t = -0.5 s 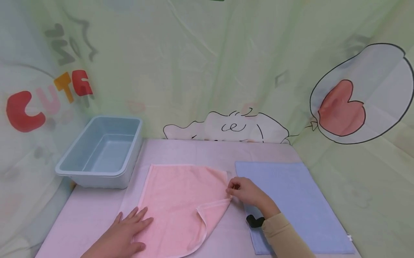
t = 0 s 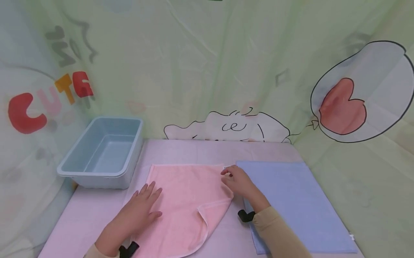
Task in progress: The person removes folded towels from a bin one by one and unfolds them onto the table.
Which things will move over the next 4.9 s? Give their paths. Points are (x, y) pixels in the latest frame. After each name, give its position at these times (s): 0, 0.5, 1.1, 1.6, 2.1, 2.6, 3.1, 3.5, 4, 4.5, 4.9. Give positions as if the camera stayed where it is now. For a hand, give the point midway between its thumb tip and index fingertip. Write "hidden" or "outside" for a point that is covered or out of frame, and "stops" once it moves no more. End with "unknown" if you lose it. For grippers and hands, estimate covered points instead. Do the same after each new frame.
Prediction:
left hand: (170, 201) (179, 185) (181, 179) (182, 178) (181, 190) (175, 215) (173, 224) stops
right hand: (232, 177) (215, 180) (217, 180) (218, 178) (215, 182) (208, 196) (212, 210) (224, 218) (236, 227) stops

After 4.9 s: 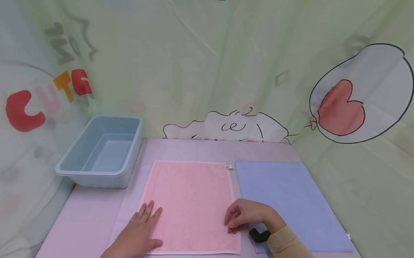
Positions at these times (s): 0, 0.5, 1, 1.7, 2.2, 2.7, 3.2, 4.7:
left hand: (172, 225) (167, 215) (175, 192) (191, 183) (191, 181) (190, 176) unknown
right hand: (237, 226) (239, 222) (224, 198) (209, 179) (208, 180) (212, 177) unknown

